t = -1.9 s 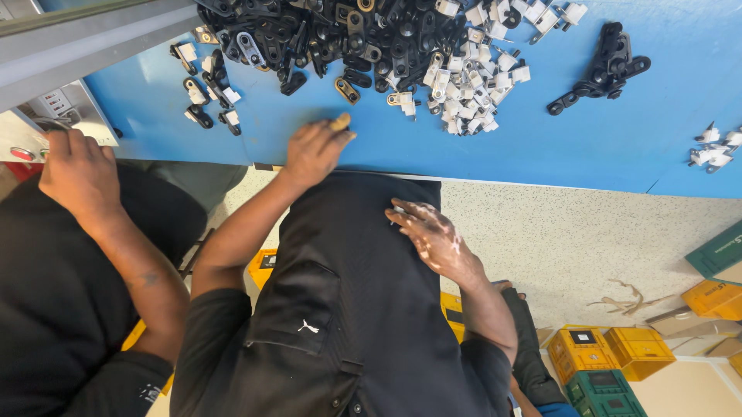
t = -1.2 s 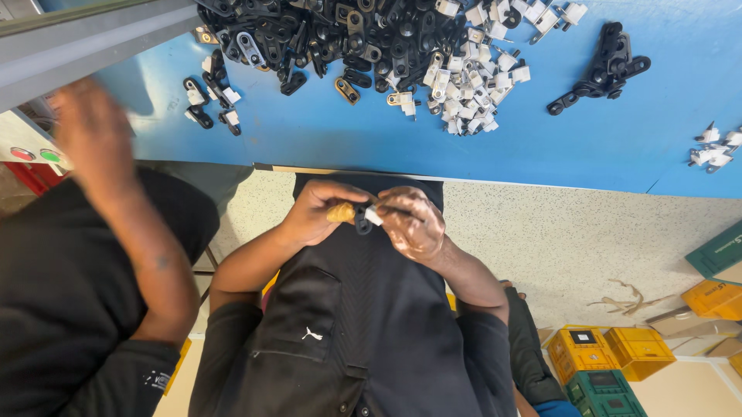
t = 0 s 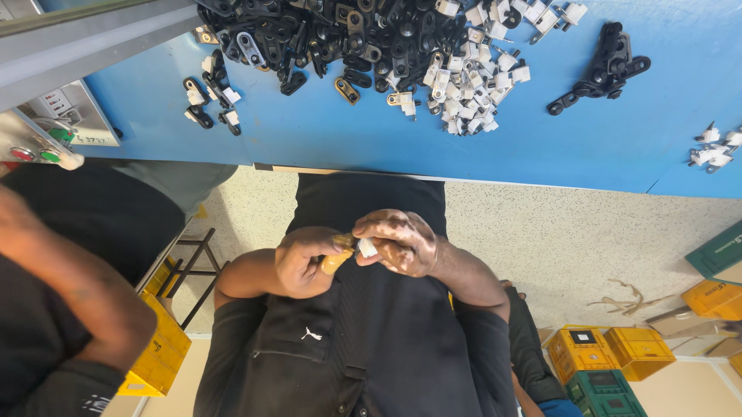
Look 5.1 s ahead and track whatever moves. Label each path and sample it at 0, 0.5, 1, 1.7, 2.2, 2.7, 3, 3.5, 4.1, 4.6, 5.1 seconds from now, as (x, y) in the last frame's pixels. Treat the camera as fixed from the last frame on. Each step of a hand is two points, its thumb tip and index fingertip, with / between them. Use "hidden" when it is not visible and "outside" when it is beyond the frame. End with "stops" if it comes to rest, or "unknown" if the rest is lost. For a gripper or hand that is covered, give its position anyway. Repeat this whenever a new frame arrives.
black oval plastic link: (351, 242) (364, 241) (369, 243) (344, 251) (333, 187) (179, 69) (179, 69) (179, 69) (179, 69) (179, 69) hidden
white clip with metal plate: (366, 247) (378, 261) (368, 259) (345, 265) (331, 201) (176, 58) (176, 58) (176, 58) (176, 58) (176, 58) hidden
black oval plastic link: (347, 89) (347, 89) (347, 89) (347, 89) (347, 89) (347, 89) (328, 131) (356, 207) (344, 240) (352, 228) (360, 245)
white clip with metal plate: (408, 105) (408, 105) (408, 105) (408, 105) (408, 105) (406, 107) (406, 169) (375, 207) (366, 224) (357, 241) (371, 254)
left hand: (344, 247)/(332, 237) (351, 258)/(343, 234) (355, 254)/(342, 239) (326, 268)/(318, 247) (319, 197)/(316, 184) (346, 122)/(347, 107) (340, 130)/(322, 123) (347, 210)/(353, 188) (340, 237)/(353, 222) (345, 236)/(344, 215) (355, 262)/(346, 237)
right hand: (356, 256)/(381, 243) (361, 266)/(373, 249) (364, 248)/(385, 255) (337, 266)/(355, 262) (335, 223)/(353, 192) (399, 123)/(417, 103) (412, 176)/(405, 166) (370, 214)/(377, 202) (358, 246)/(359, 241) (360, 238)/(377, 241) (364, 252)/(381, 248)

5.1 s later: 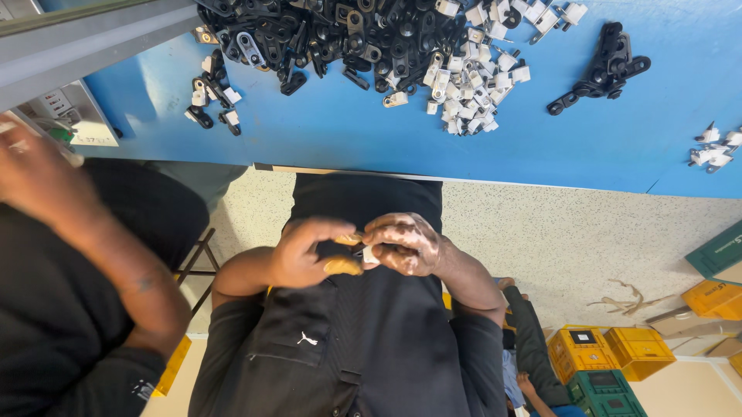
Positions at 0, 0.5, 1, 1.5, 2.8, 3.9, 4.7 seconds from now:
black oval plastic link: (359, 247) (368, 252) (385, 253) (421, 244) (182, 54) hidden hidden
white clip with metal plate: (370, 256) (379, 262) (387, 268) (423, 255) (188, 62) hidden hidden
black oval plastic link: (356, 79) (356, 79) (356, 79) (356, 79) (356, 79) (359, 230) (354, 239)
white clip with metal plate: (395, 100) (395, 100) (395, 100) (395, 100) (395, 99) (373, 230) (357, 245)
left hand: (354, 263)/(345, 238) (355, 261)/(338, 253) (375, 262)/(366, 253) (417, 251)/(411, 224) (322, 117)/(316, 100) (353, 222)/(367, 210) (352, 250)/(356, 228)
right hand: (364, 253)/(380, 249) (365, 266)/(378, 255) (389, 262)/(397, 248) (427, 251)/(440, 249) (385, 95)/(409, 89) (373, 222)/(382, 222) (364, 245)/(372, 249)

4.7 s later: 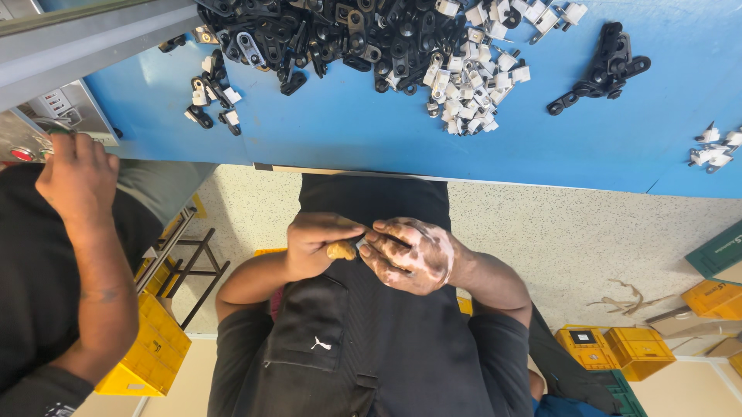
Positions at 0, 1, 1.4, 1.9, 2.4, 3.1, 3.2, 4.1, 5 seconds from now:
black oval plastic link: (358, 240) (365, 238) (357, 238) (336, 249) (344, 252) (359, 233) (347, 226) hidden hidden
white clip with metal plate: (363, 246) (378, 247) (381, 250) (365, 259) (348, 267) (344, 249) (344, 241) hidden hidden
black oval plastic link: (293, 83) (293, 83) (293, 83) (293, 83) (293, 83) (293, 83) (293, 83) (293, 83) (347, 199)
left hand: (355, 251)/(359, 229) (352, 245)/(348, 228) (344, 250)/(335, 233) (325, 259)/(320, 244) (329, 284)/(326, 245) (308, 255)/(322, 223) (329, 244)/(319, 217) (264, 107)/(252, 102) (312, 211)/(352, 205)
right hand: (368, 246)/(376, 250) (366, 259)/(375, 236) (355, 254)/(364, 236) (346, 254)/(359, 251) (343, 284)/(349, 262) (336, 263)/(360, 243) (333, 251)/(354, 238) (395, 190)/(391, 166) (389, 222)/(380, 207)

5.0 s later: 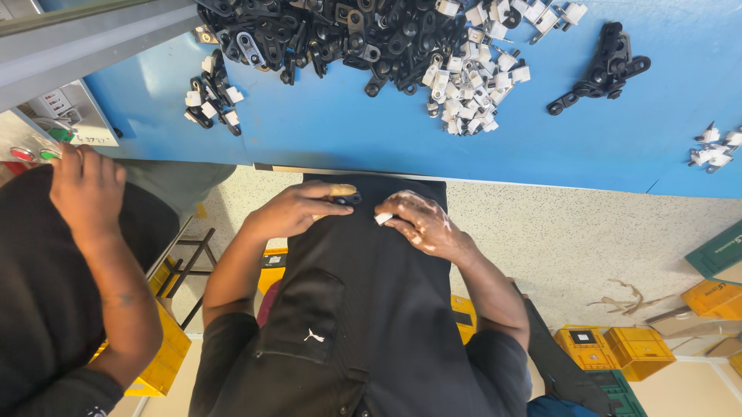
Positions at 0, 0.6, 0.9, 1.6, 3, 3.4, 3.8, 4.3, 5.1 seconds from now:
black oval plastic link: (345, 200) (359, 221) (349, 238) (357, 237) (357, 240) (361, 250) (354, 255) (223, 122) (177, 86)
white clip with metal plate: (384, 217) (371, 219) (361, 243) (366, 246) (369, 256) (363, 268) (355, 271) (235, 122) (178, 95)
left hand: (311, 213)/(351, 206) (347, 224)/(358, 207) (340, 231)/(356, 223) (359, 248)/(355, 234) (352, 253)/(339, 228) (350, 267)/(336, 251) (338, 271)/(331, 245) (229, 134)/(216, 131) (364, 94)/(368, 77)
right hand: (388, 224)/(379, 208) (376, 220)/(381, 214) (365, 238)/(370, 235) (362, 249)/(375, 238) (367, 253)/(383, 238) (371, 264)/(369, 250) (355, 259)/(366, 256) (390, 156)/(403, 140) (394, 139)/(409, 111)

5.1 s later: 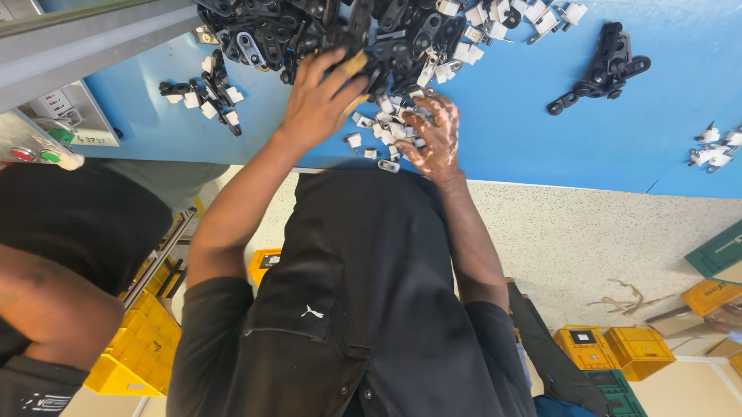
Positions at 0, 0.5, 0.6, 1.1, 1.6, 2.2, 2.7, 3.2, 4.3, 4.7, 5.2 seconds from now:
black oval plastic link: hidden hidden hidden hidden hidden hidden hidden hidden (350, 234) (346, 242) (350, 252)
white clip with metal plate: hidden hidden hidden hidden hidden (382, 170) (395, 215) (403, 212) (359, 249) (350, 256) (366, 258)
left hand: (359, 97)/(363, 79) (286, 20)/outside (305, 44)/(282, 26) (305, 118)/(283, 104) (341, 131)/(330, 98) (342, 147)/(346, 125) (326, 143)/(326, 133) (380, 142)/(385, 126) (351, 247)/(348, 239) (338, 264)/(335, 222) (339, 258)/(330, 241)
right hand: (389, 141)/(404, 113) (364, 116)/(368, 99) (363, 139)/(361, 119) (385, 139)/(380, 125) (366, 163)/(356, 151) (394, 166)/(386, 147) (393, 227)/(385, 201) (405, 217)/(398, 204) (359, 244)/(365, 238) (353, 253)/(353, 238) (355, 273)/(367, 249)

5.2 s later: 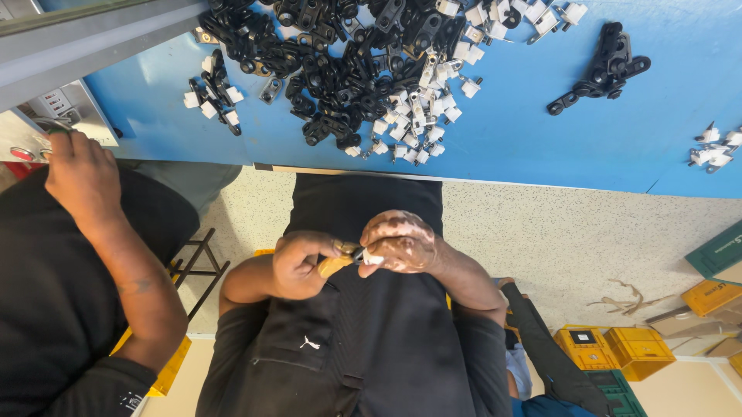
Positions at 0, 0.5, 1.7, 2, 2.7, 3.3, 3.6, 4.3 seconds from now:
black oval plastic link: (357, 253) (346, 235) (343, 257) (348, 248) (192, 138) (192, 138) (192, 138) hidden
white clip with metal plate: (372, 257) (359, 258) (343, 274) (336, 264) (200, 141) (200, 141) (200, 141) hidden
black oval plastic link: hidden hidden hidden hidden hidden (338, 180) (332, 217) (334, 251)
white clip with metal plate: (352, 151) (352, 151) (352, 151) (352, 151) (359, 149) (363, 195) (349, 222) hidden
left hand: (344, 256)/(336, 239) (337, 264)/(325, 235) (327, 276)/(325, 240) (294, 255)/(323, 225) (273, 144)/(261, 140) (312, 173)/(318, 168) (325, 231)/(331, 206) (326, 262)/(327, 247)
right hand: (360, 272)/(372, 248) (359, 263)/(361, 237) (343, 264)/(363, 267) (331, 276)/(345, 258) (368, 149)/(359, 134) (363, 200)/(358, 192) (344, 226)/(353, 215) (354, 266)/(346, 257)

